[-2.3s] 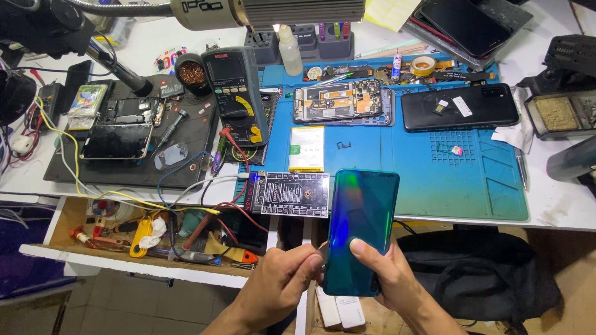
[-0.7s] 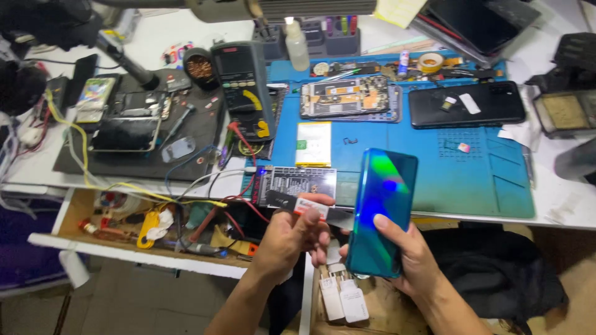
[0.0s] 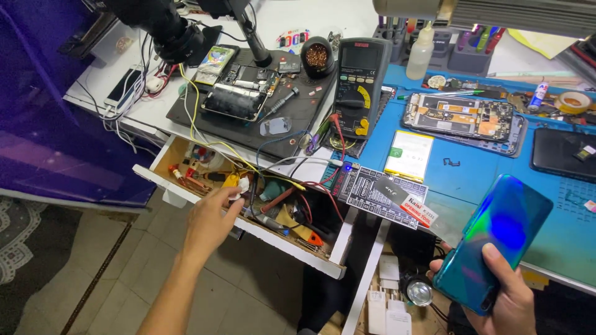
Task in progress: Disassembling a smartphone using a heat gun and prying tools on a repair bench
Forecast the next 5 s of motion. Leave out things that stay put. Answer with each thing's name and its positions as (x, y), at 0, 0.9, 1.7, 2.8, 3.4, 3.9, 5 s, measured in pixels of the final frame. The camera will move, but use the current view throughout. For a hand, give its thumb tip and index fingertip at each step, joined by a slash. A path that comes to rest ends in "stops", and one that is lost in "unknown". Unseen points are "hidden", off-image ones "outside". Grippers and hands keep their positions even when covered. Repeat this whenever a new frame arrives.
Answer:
teal smartphone: (493, 244) (481, 246) (464, 251) (462, 255) (465, 254) stops
flat metal pry tool with red label: (414, 208) (402, 210) hidden hidden hidden hidden hidden
crumpled white tissue: (241, 187) (242, 195) (453, 269) (432, 258) (447, 258) (447, 252) (456, 254)
left hand: (241, 201)/(241, 191) (236, 184)/(230, 177) (452, 290)/(453, 244) (426, 263)/(437, 243) (446, 264)/(461, 235) (438, 264)/(443, 248) (447, 264)/(467, 240)
right hand: (487, 248)/(473, 235) (474, 248)/(453, 236) (459, 254)/(436, 238) (457, 262)/(431, 240) (463, 260)/(433, 234) stops

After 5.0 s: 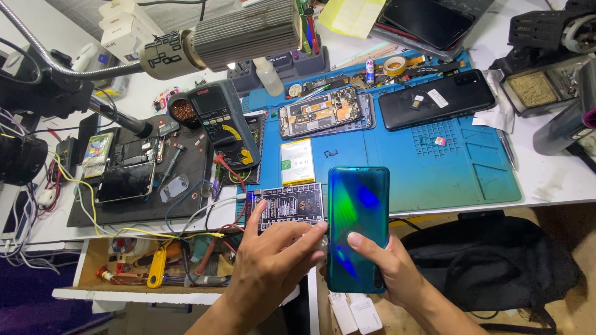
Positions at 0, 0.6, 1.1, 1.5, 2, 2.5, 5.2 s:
crumpled white tissue: (321, 244) (320, 245) (320, 249) (321, 250) (309, 248) (311, 249) hidden
left hand: (322, 254)/(326, 226) (320, 252)/(316, 236) (319, 249)/(315, 233) (322, 251)/(316, 235) (309, 248)/(304, 233) (313, 253)/(306, 237) unknown
right hand: (351, 238)/(332, 224) (348, 240)/(329, 231) (353, 241)/(334, 227) (351, 243)/(332, 232) (345, 247)/(323, 242) (343, 244)/(327, 237) unknown

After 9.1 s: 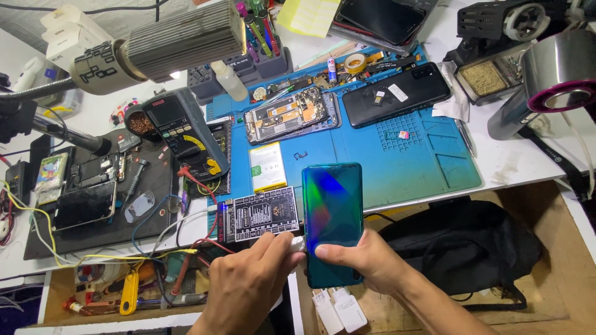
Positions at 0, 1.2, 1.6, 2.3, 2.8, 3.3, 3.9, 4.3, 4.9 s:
teal smartphone: (333, 226) (335, 236) (336, 234) (335, 231) (336, 231) (335, 238) (336, 249) (336, 251) (358, 202)
crumpled white tissue: (297, 244) (297, 258) (298, 256) (299, 253) (298, 252) (299, 263) (307, 276) (309, 277) (327, 221)
left hand: (301, 255)/(285, 248) (291, 261)/(286, 243) (298, 261)/(292, 240) (301, 261)/(290, 242) (302, 260)/(291, 240) (300, 270)/(292, 247) (312, 287)/(294, 261) (314, 286)/(296, 265) (329, 226)/(315, 225)
right hand: (318, 250)/(310, 227) (362, 201)/(294, 231) (366, 203)/(297, 229) (366, 204)/(299, 228) (368, 203)/(299, 229) (361, 206)/(299, 237) (354, 209)/(299, 248) (353, 210)/(299, 251) (377, 174)/(326, 201)

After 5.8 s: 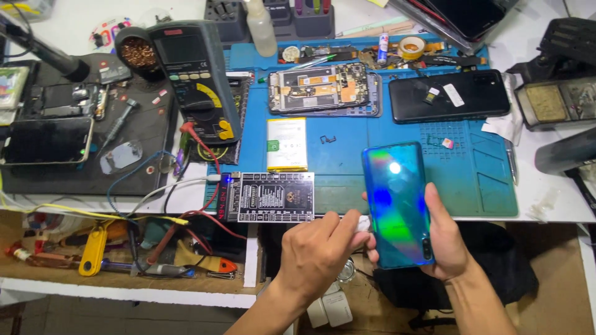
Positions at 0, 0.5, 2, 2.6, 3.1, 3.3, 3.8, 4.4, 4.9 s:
teal smartphone: (399, 206) (456, 187) (454, 202) (457, 212) (453, 231) stops
crumpled white tissue: (362, 223) (413, 201) (399, 207) (403, 231) (406, 258) (411, 263) (407, 265) stops
left hand: (371, 232)/(349, 227) (414, 208)/(392, 207) (419, 221)/(418, 194) (427, 243)/(423, 224) (427, 269)/(428, 246) (429, 271)/(431, 250) (432, 274)/(426, 247) (429, 269)/(424, 250) (429, 273)/(423, 255)
right hand: (432, 184)/(364, 199) (497, 169)/(417, 175) (499, 186)/(417, 191) (503, 196)/(416, 204) (494, 210)/(410, 226) (487, 211)/(406, 228) (499, 215)/(412, 222) (501, 216)/(416, 210) (494, 217)/(407, 225)

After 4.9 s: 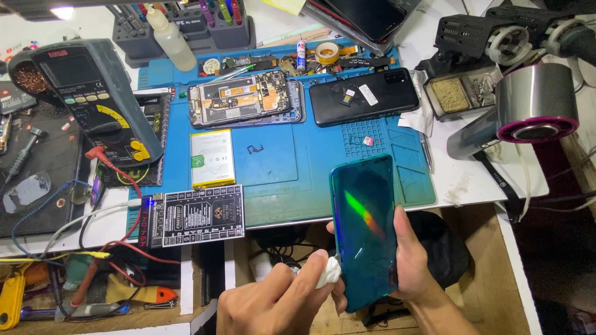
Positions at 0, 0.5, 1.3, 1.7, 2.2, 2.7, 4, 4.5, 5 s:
teal smartphone: (365, 232) (362, 233) (356, 225) (355, 214) (349, 175) (352, 234) (374, 209) (365, 188) (347, 221)
flat metal pry tool with red label: hidden hidden (282, 274) (281, 251) (280, 230) hidden (287, 231) (271, 201) (279, 269)
crumpled white tissue: (327, 272) (324, 271) (307, 247) (295, 228) (281, 203) stops
grey and magenta hair dryer: (529, 108) (529, 108) (529, 108) (529, 108) (559, 105) (532, 125) (527, 131) stops
left hand: (333, 276)/(322, 259) (330, 274)/(320, 255) (326, 291)/(312, 216) (372, 209)/(374, 145) outside/(569, 70) (547, 147)/(595, 86) (253, 235)/(233, 179) (235, 320)/(216, 315) (289, 282)/(270, 242)
right hand: (400, 210)/(328, 228) (399, 210)/(323, 233) (387, 201)/(317, 215) (385, 188)/(319, 211) (380, 186)/(323, 200) (379, 188)/(317, 205) (414, 194)/(335, 192) (407, 178)/(330, 162) (378, 199)/(307, 204)

